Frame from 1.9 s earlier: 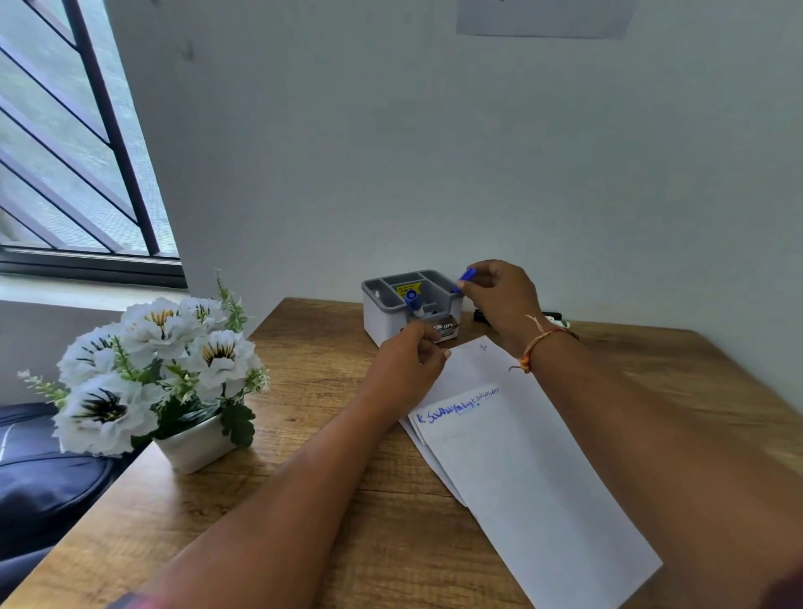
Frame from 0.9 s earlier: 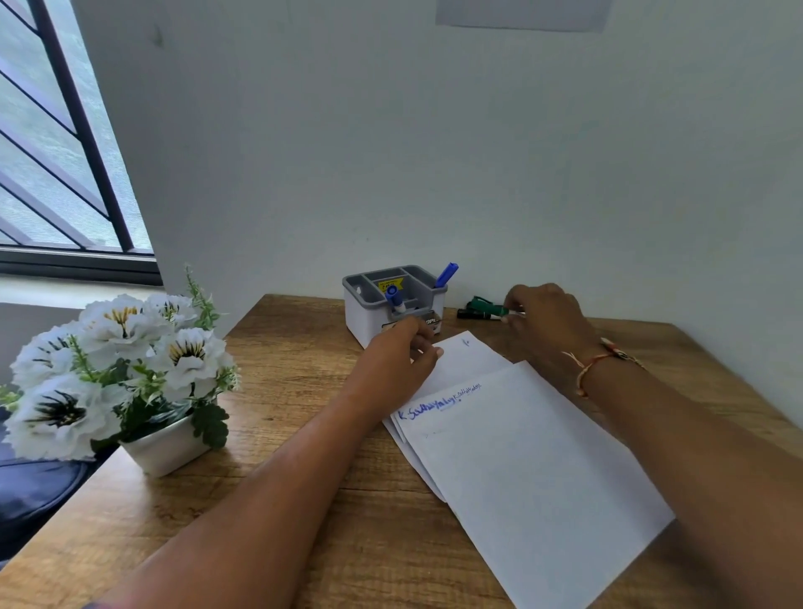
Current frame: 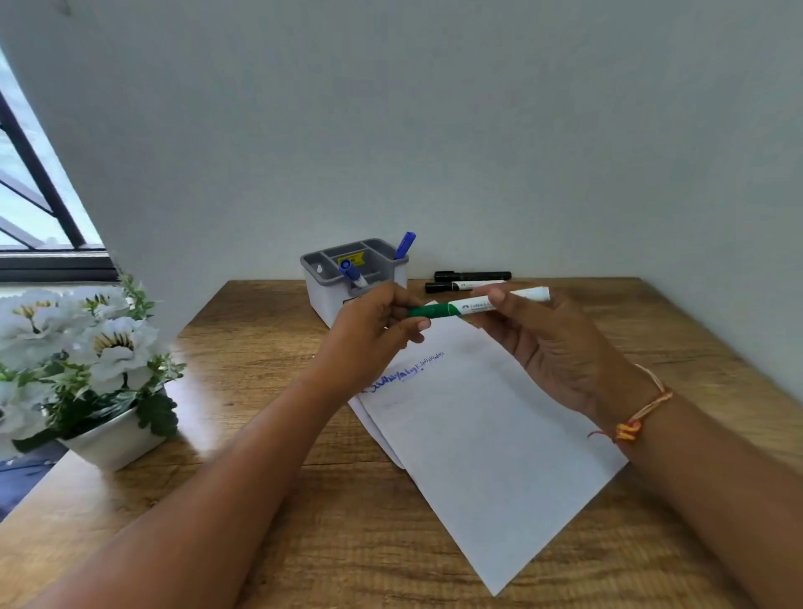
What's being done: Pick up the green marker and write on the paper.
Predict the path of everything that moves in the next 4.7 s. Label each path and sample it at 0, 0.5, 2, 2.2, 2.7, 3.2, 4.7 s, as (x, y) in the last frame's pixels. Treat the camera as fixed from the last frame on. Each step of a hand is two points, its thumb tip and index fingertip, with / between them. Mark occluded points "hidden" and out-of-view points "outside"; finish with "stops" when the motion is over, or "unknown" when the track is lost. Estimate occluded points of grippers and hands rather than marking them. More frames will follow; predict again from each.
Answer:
green marker with white barrel: (481, 304) (528, 328) (523, 327) (498, 341) (498, 332) stops
green marker cap: (420, 311) (453, 338) (394, 333) (409, 353) (408, 359) stops
left hand: (425, 323)/(421, 307) (458, 349)/(468, 326) (412, 341)/(422, 333) (441, 375)/(436, 349) (443, 385)/(437, 352) (444, 385)/(446, 358) (443, 385)/(445, 358)
right hand: (494, 300)/(473, 294) (484, 306)/(457, 319) (473, 318)/(468, 314) (457, 336)/(451, 327) (464, 335)/(460, 337) (460, 341)/(462, 355) (468, 345)/(466, 351)

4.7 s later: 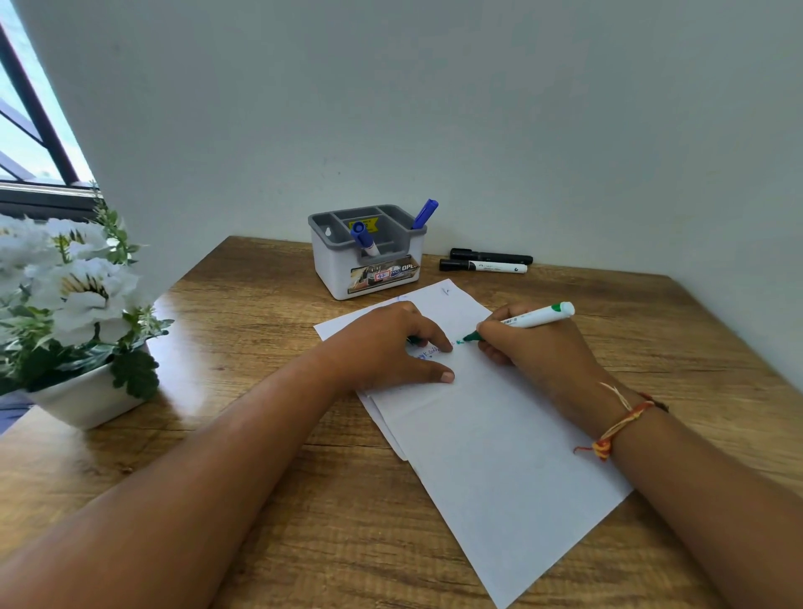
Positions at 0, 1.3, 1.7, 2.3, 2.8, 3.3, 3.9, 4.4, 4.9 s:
green marker with white barrel: (519, 321) (519, 326) (521, 324) (527, 323) (528, 323) (527, 324) (541, 319) stops
right hand: (485, 330)/(481, 336) (485, 334)/(484, 330) (488, 332)/(487, 329) (493, 329)/(492, 330) (494, 330)/(493, 329) (497, 330)/(493, 330) (500, 324)/(502, 329) stops

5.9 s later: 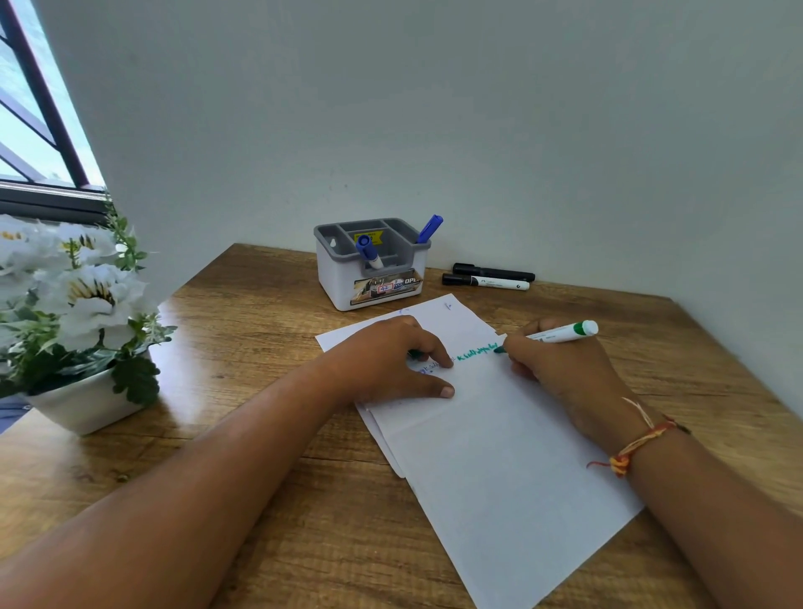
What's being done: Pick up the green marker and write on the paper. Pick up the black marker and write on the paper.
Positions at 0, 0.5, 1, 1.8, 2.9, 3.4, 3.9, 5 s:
green marker with white barrel: (550, 335) (571, 326) (574, 306) (539, 319) (344, 184) (347, 232) hidden (343, 241)
green marker cap: (417, 355) (416, 348) (435, 294) (442, 307) (302, 194) (331, 217) hidden (341, 231)
black marker cap: (454, 279) (454, 279) (454, 279) (454, 279) (454, 279) (454, 279) (454, 279) (469, 266)
left hand: (453, 386)/(456, 359) (455, 379)/(456, 344) (425, 279)/(433, 288) (439, 284)/(452, 301) (316, 194)/(298, 186) (341, 228)/(332, 220) (395, 259)/(378, 253) (426, 294)/(418, 271)
right hand: (507, 340)/(510, 346) (526, 318)/(528, 321) (541, 290)/(531, 287) (508, 315)/(493, 299) (496, 308)/(483, 294) (484, 323)/(475, 303) (487, 315)/(497, 289) (509, 277)/(507, 272)

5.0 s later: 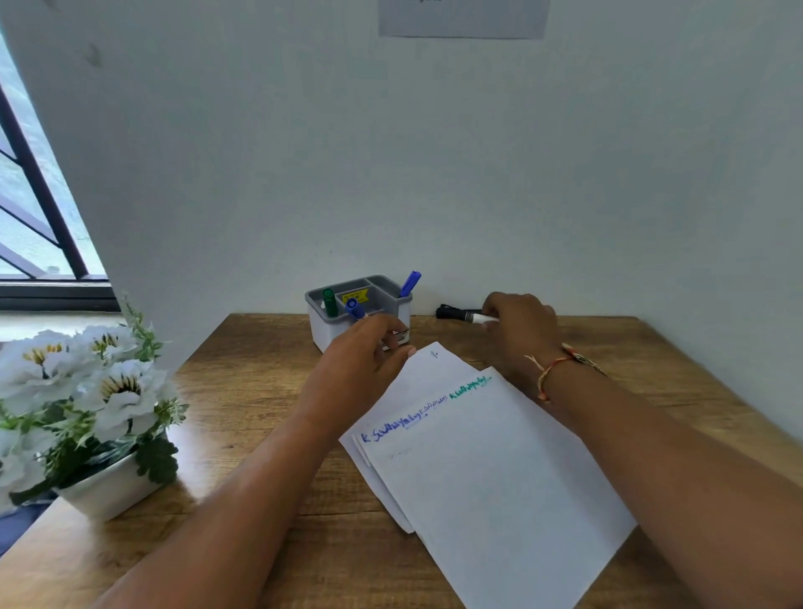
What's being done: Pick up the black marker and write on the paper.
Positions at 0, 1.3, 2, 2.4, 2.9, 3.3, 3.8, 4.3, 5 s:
black marker with white barrel: (477, 318) (526, 379) (533, 379) (532, 383) (545, 369) (562, 360) (492, 405) (476, 413) (443, 435)
black marker cap: (449, 311) (452, 374) (454, 379) (451, 378) (410, 342) (374, 362) (371, 393) (367, 400) (368, 409)
white paper sheet with handwriting: (496, 496) (496, 496) (496, 496) (496, 496) (496, 496) (496, 496) (504, 497) (510, 490) (510, 478)
left hand: (413, 346)/(403, 325) (465, 384)/(464, 341) (463, 385)/(484, 370) (463, 379)/(482, 371) (418, 340)/(435, 341) (394, 361)/(404, 363) (402, 407)/(401, 413) (393, 420)/(400, 416) (393, 446)/(401, 417)
right hand: (486, 317)/(485, 313) (478, 371)/(455, 361) (480, 363)/(457, 355) (480, 370)/(453, 362) (510, 325)/(460, 330) (503, 344)/(495, 351) (442, 406)/(435, 409) (425, 412)/(419, 402) (408, 448)/(404, 439)

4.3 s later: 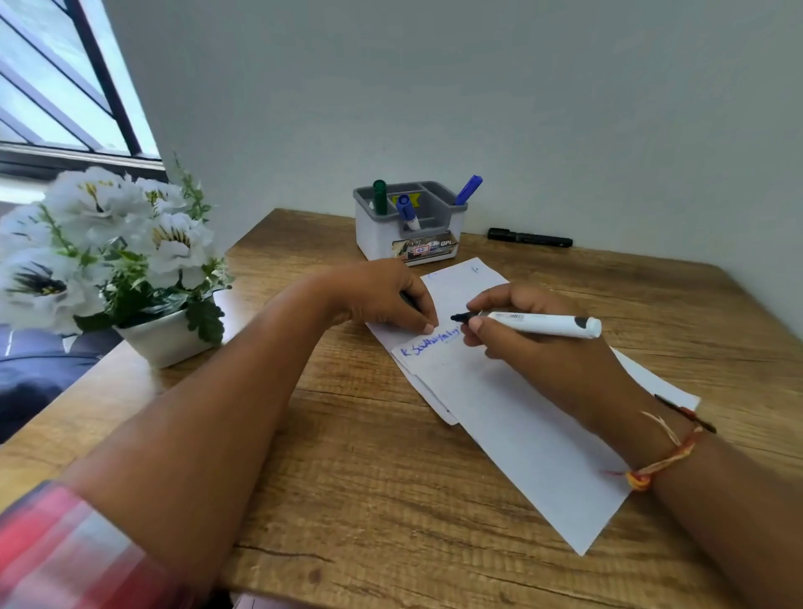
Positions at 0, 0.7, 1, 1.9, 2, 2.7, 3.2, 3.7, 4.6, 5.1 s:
black marker with white barrel: (529, 323) (488, 343) (488, 348) (493, 341) (494, 346) (495, 347) (500, 346) stops
left hand: (432, 327)/(440, 324) (429, 350)/(440, 326) stops
right hand: (470, 318)/(465, 308) (445, 354)/(442, 346) (439, 362)/(442, 365) (449, 355)/(447, 351) (448, 362)/(444, 355) (449, 358)/(445, 355) (452, 357)/(448, 355) (458, 355)/(453, 355) stops

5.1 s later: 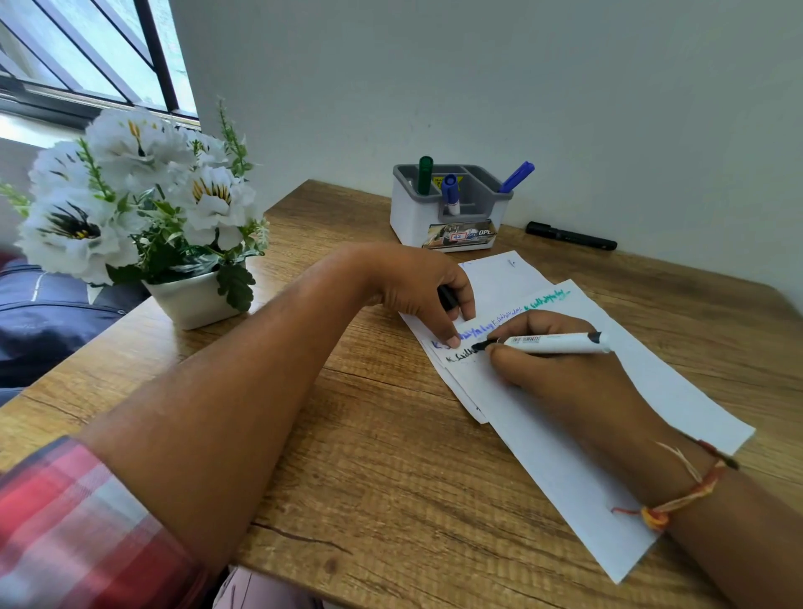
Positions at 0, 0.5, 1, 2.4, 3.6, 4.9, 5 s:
black marker with white barrel: (545, 343) (555, 339) (557, 341) (564, 337) (591, 322) (619, 295) (617, 295)
black marker cap: (447, 298) (448, 298) (448, 298) (447, 298) (449, 288) (520, 266) (523, 268)
left hand: (461, 343)/(472, 317) (462, 343)/(473, 318) (461, 342)/(473, 318) (460, 342)/(473, 317) (470, 318)/(480, 301) (518, 262)/(527, 254) (521, 265)/(530, 256)
right hand: (496, 348)/(494, 348) (503, 345)/(498, 343) (504, 345)/(503, 348) (513, 342)/(512, 347) (530, 305)/(528, 309) (579, 275)/(566, 268) (575, 278)/(564, 269)

